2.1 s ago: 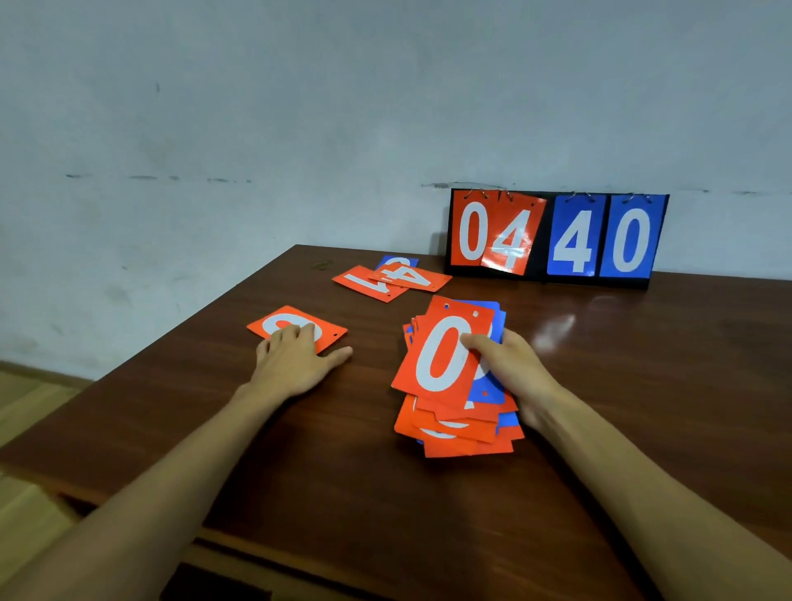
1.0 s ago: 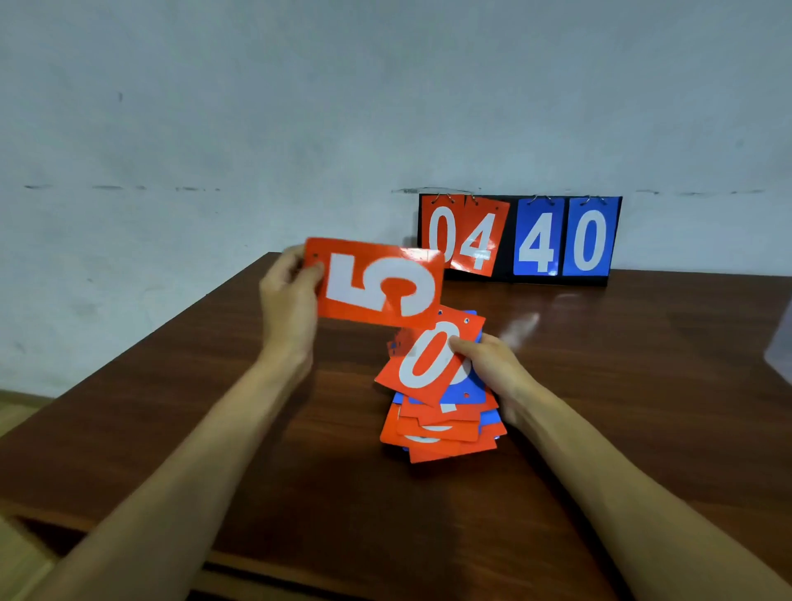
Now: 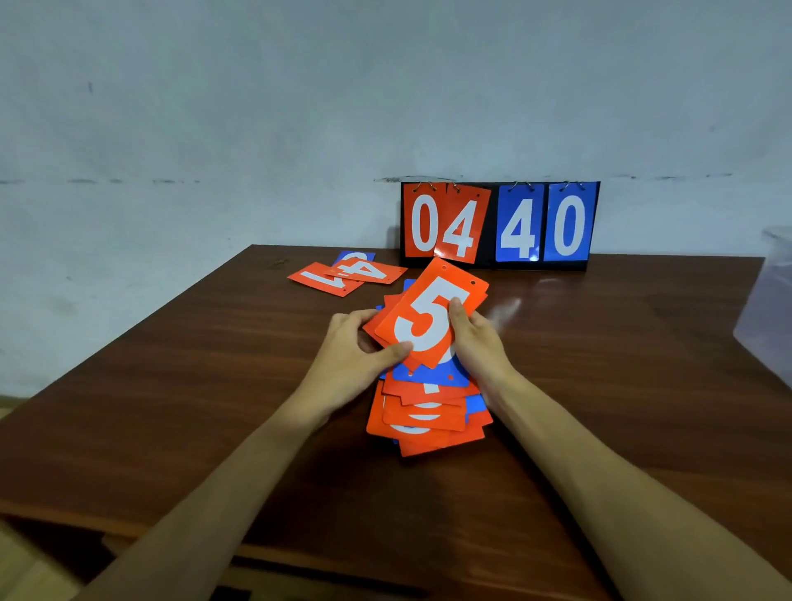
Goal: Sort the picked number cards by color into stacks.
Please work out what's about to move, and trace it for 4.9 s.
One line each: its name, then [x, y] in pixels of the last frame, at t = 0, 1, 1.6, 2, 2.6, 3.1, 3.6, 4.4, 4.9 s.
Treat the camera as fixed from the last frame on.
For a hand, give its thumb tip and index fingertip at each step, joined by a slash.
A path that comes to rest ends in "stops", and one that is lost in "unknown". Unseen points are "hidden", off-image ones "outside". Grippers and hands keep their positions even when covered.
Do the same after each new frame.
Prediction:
stack of red and blue number cards: [428, 372] [438, 356] [429, 367] [447, 387] [433, 350] [432, 346] [445, 369] [448, 295] [445, 314]
red number 5 card: [428, 311] [453, 310] [430, 320] [440, 345] hidden hidden hidden hidden hidden
blue number 8 card: [429, 366] [420, 349] [359, 314] [383, 358] [430, 319] [433, 317] [447, 340] [485, 261] hidden
red number card with 1 and 2: [324, 279] [324, 279] [324, 279] [324, 279] [324, 279] [337, 284] [383, 272] [441, 273] [443, 321]
left hand: [410, 337]/[380, 305] [408, 353]/[390, 324] [310, 303]/[316, 295] [373, 299]/[379, 277] [357, 297]/[354, 283] [357, 297]/[352, 283] [363, 263]/[363, 242] [449, 313]/[419, 257] [457, 327]/[425, 263]
right hand: [451, 297]/[431, 309] [464, 294]/[459, 295] [437, 308]/[438, 305] [438, 336]/[426, 332] [432, 305]/[440, 299] [436, 304]/[445, 296] [445, 323]/[446, 323] [442, 273]/[461, 241] [430, 301]/[459, 270]

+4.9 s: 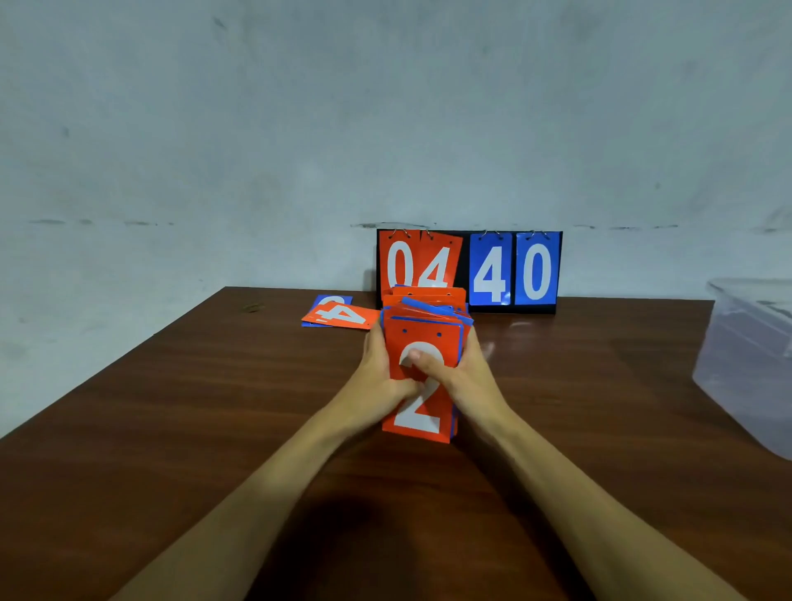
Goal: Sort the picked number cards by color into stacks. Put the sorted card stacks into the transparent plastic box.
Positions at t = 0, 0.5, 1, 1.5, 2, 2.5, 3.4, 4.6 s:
stack of red and blue number cards: [422, 366] [413, 342] [418, 346] [417, 345] [412, 351] [414, 353] [477, 439] [484, 361]
red number card with 1 and 2: [420, 379] [409, 341] [412, 338] [417, 341] hidden hidden hidden hidden
red number cards with 4 and 5: [343, 316] [343, 316] [357, 313] [333, 321] [405, 352] [408, 351] [483, 464] hidden
blue number card with 0 and 1: [329, 305] [329, 305] [329, 305] [329, 305] [329, 305] [335, 317] [454, 411] [490, 366]
left hand: [434, 379]/[401, 313] [343, 341]/[350, 325] [366, 317]/[370, 314] [343, 291]/[340, 286] [391, 302]/[388, 307] [347, 326]/[325, 314] [433, 360]/[434, 335] [494, 370]/[457, 315]
right hand: [407, 353]/[435, 320] [405, 323]/[422, 310] [419, 324]/[429, 316] [420, 320]/[429, 316] [403, 326]/[415, 317] [411, 330]/[424, 316] [460, 365]/[447, 386] [486, 341]/[499, 313]

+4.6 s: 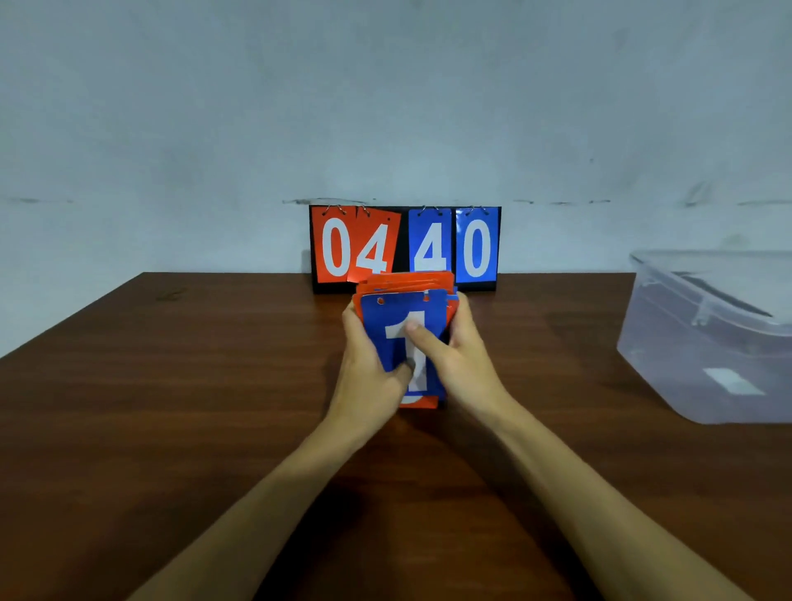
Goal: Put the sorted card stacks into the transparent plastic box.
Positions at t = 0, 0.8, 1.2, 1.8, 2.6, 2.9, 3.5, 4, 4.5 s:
stack of red and blue number cards: [406, 341] [410, 349] [412, 354] [410, 354] [420, 355] [420, 359] [418, 366] [425, 360] [424, 371]
blue number card with 0 and 1: [407, 346] [412, 363] [413, 366] [413, 363] [424, 368] [421, 370] [421, 375] [426, 372] [426, 380]
left hand: [418, 349]/[380, 293] [432, 363]/[379, 282] [399, 267]/[405, 283] [411, 324]/[394, 293] [405, 336]/[369, 310] [373, 315]/[381, 330] [374, 317]/[382, 332] [375, 316]/[385, 328] [414, 366]/[387, 335]
right hand: [405, 320]/[419, 289] [429, 263]/[422, 282] [439, 275]/[425, 273] [429, 256]/[417, 277] [442, 346]/[446, 331] [461, 307]/[448, 331] [457, 316]/[449, 326] [466, 311]/[456, 323] [467, 318]/[453, 333]

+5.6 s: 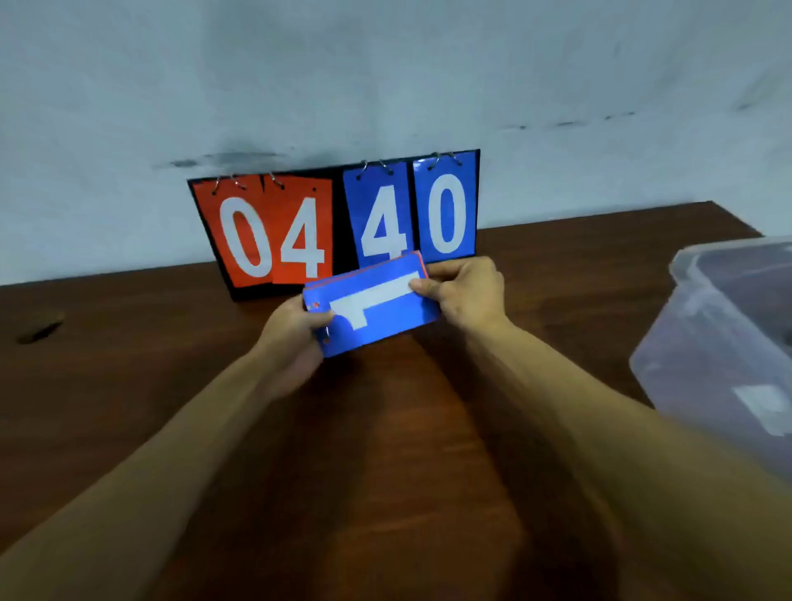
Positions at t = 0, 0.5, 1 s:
stack of red and blue number cards: [370, 304] outside outside
blue number card with 0 and 1: [370, 305] outside outside
left hand: [336, 314]/[342, 296] [717, 239]/[678, 222] [737, 393]/[669, 346]
right hand: [411, 278]/[423, 268] outside outside

